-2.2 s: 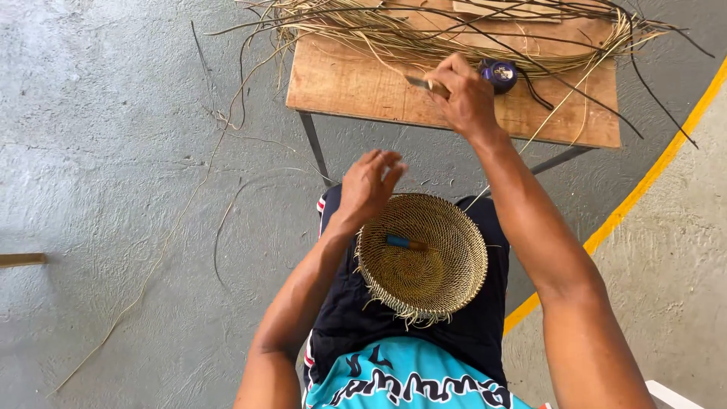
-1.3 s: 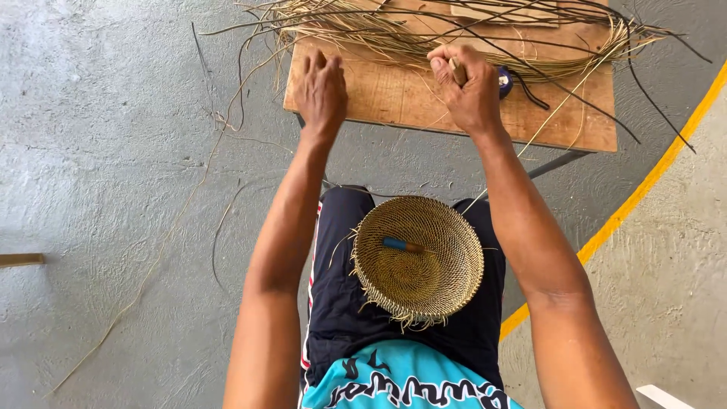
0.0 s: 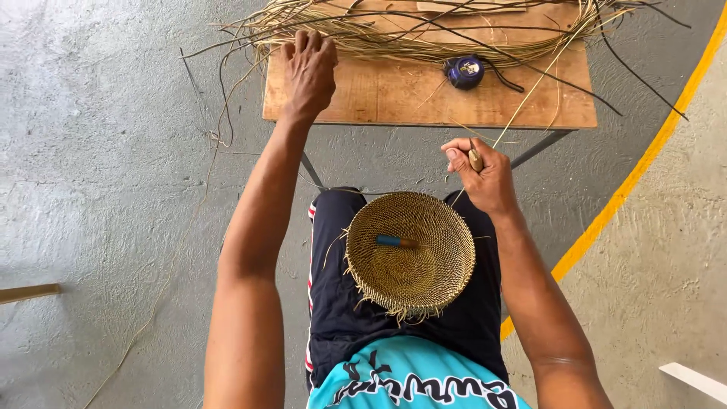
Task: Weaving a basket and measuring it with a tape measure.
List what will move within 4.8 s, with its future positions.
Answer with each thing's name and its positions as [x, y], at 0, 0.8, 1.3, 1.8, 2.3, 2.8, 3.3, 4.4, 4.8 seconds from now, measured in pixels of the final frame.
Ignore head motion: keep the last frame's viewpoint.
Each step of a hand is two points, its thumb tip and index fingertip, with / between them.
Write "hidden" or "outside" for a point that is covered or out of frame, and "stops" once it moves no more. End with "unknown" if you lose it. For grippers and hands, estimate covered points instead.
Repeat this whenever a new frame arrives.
small wooden-handled knife: [474, 157] [434, 112] [488, 146] [492, 184] [517, 211] [491, 213] [489, 219] [481, 199] [473, 201]
thin pale weaving strand: hidden [300, 86] [226, 101] [325, 158] [409, 268] [408, 279] [410, 281] [359, 240] [356, 240]
left hand: [325, 62]/[330, 54] [146, 84]/[166, 80] [54, 90]/[65, 92] [412, 179]/[419, 158] [461, 192]/[462, 197] [472, 214]/[471, 230] [472, 223]/[470, 239] [456, 216]/[454, 203] [453, 218]/[454, 205]
right hand: [450, 150]/[448, 147] [416, 114]/[419, 111] [472, 153]/[482, 146] [464, 193]/[462, 204] [538, 191]/[503, 188] [492, 216]/[493, 203] [494, 222]/[495, 211] [484, 201]/[483, 190] [478, 204]/[478, 193]

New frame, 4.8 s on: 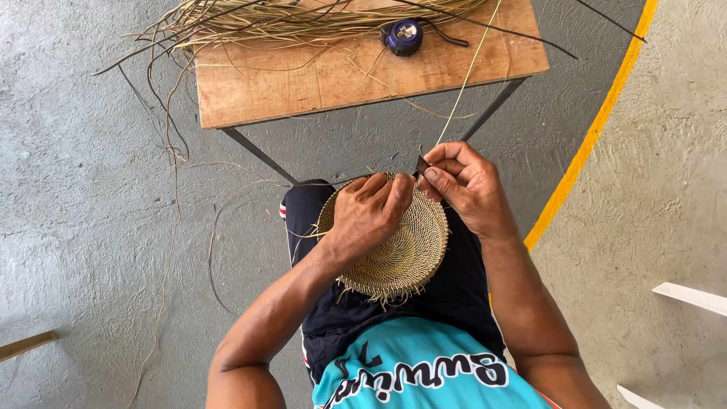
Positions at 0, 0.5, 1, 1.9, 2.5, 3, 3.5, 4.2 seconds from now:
small wooden-handled knife: [425, 169] [429, 170] [435, 177] [456, 174] [445, 183] [453, 179] [424, 162] [311, 48]
thin pale weaving strand: [316, 234] [316, 236] [318, 232] [359, 268] [354, 268] [390, 176] [377, 178] [331, 172]
left hand: [410, 190]/[406, 178] [410, 193]/[406, 181] [401, 194]/[397, 178] [404, 190]/[404, 201] [403, 197]/[405, 211] [378, 190]/[383, 199] [364, 192]/[361, 189] [321, 180]/[319, 180]
right hand: [430, 172]/[429, 161] [434, 173]/[433, 161] [444, 177]/[440, 168] [457, 177]/[461, 150] [443, 195]/[439, 176] [449, 189]/[440, 172] [412, 154]/[404, 146] [311, 42]/[314, 38]

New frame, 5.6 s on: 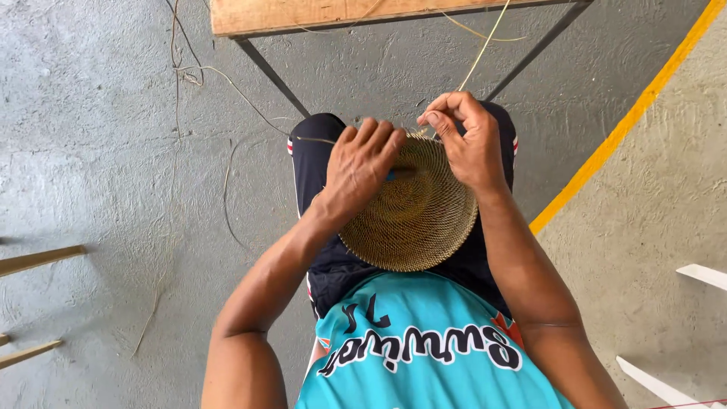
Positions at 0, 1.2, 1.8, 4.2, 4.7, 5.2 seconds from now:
round woven basket: [407, 203] [409, 201] [408, 197] [409, 188] stops
thin pale weaving strand: [429, 118] [430, 120] [456, 75] [514, 217] [557, 152] [580, 137]
left hand: [399, 160]/[399, 133] [401, 144]/[400, 133] [404, 141]/[402, 129] [405, 126]/[410, 112] stops
right hand: [429, 114]/[432, 114] [421, 129]/[422, 129] [424, 126]/[423, 128] [701, 165]/[699, 174] [436, 107]/[433, 104] [445, 106]/[450, 86]

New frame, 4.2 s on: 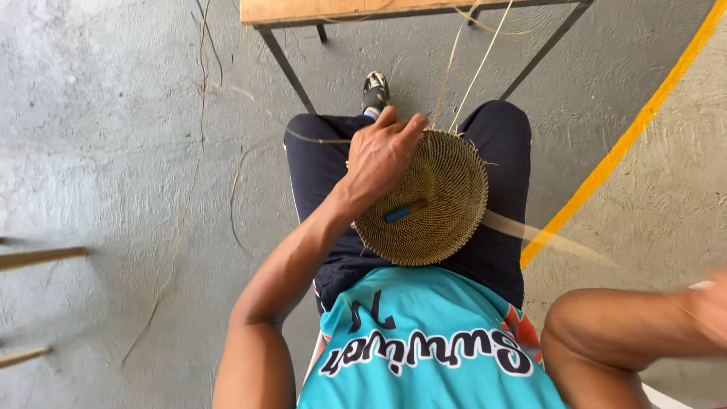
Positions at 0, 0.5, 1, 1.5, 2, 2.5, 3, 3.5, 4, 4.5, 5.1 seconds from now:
thin pale weaving strand: [523, 231] [566, 166] [590, 152] [423, 186] [414, 292] [414, 227] [570, 163] [538, 281] [537, 292] [550, 291] [582, 255]
right hand: [709, 184]/[707, 193] [449, 119]/[446, 116] [458, 118]/[463, 100] [435, 161]/[428, 161] [412, 243]/[407, 240] [460, 236]/[455, 238] outside [512, 99]/[504, 96] [457, 111]/[458, 105] [450, 124]/[453, 120] [437, 127]/[441, 125]

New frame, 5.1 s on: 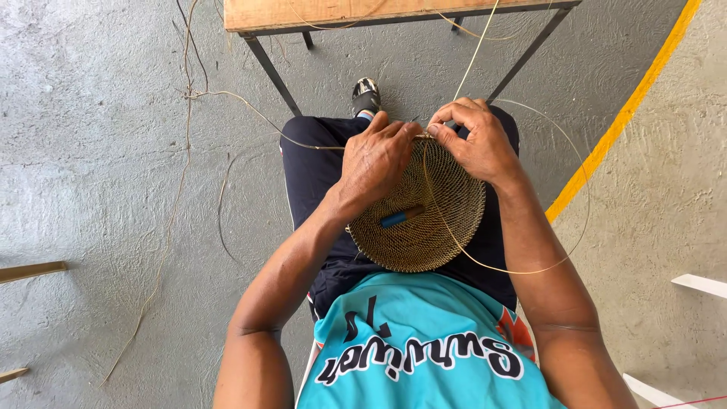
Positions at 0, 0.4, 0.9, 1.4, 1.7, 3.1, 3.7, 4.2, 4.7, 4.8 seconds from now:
round woven basket: [416, 204] [412, 193] [410, 191] [408, 191] [408, 183] [411, 184] [407, 193] stops
thin pale weaving strand: [573, 250] [540, 218] [563, 163] [490, 106] [454, 67] hidden [506, 219] [538, 184] [542, 184] [529, 206]
left hand: [411, 143]/[416, 128] [406, 124]/[405, 112] [404, 129]/[405, 116] [408, 128]/[407, 120] [398, 120]/[398, 110] [395, 113]/[390, 113] [386, 129]/[384, 114] [389, 132]/[385, 120] [393, 135]/[389, 125] [394, 136]/[390, 127]
right hand: [429, 128]/[433, 126] [423, 112]/[427, 110] [423, 125]/[426, 119] [418, 122]/[421, 115] [418, 114]/[425, 110] unknown

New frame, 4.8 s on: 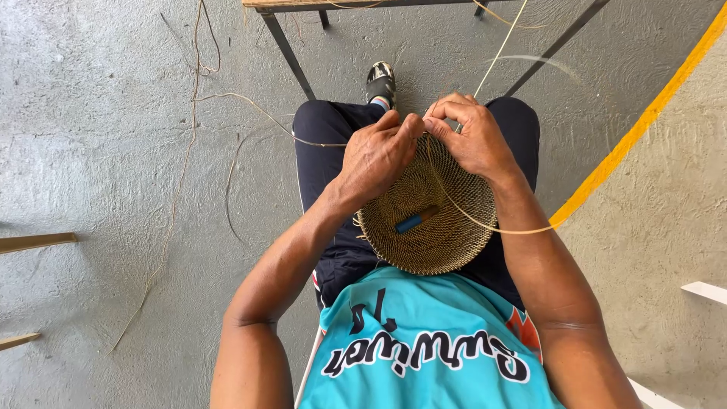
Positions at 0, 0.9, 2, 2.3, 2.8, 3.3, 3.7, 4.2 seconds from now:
blue-handled awl: [417, 218] [445, 162] [465, 88] [458, 86] [467, 89] [509, 50] [413, 210] [413, 210]
thin pale weaving strand: [557, 225] [499, 127] [473, 206] [474, 202] [473, 206] [480, 203] [441, 159] [471, 190]
left hand: [416, 138]/[413, 128] [405, 136]/[411, 120] [414, 156]/[415, 145] [416, 153]/[416, 142] [418, 152]/[416, 143] [417, 143]/[413, 132] [417, 133]/[411, 122] [409, 148]/[403, 125]
right hand: [423, 122]/[427, 122] [439, 187]/[442, 167] [449, 107]/[442, 101] [441, 111]/[438, 107] [449, 108]/[444, 108] [469, 91]/[464, 85] [435, 205]/[440, 182] [447, 135]/[445, 125]

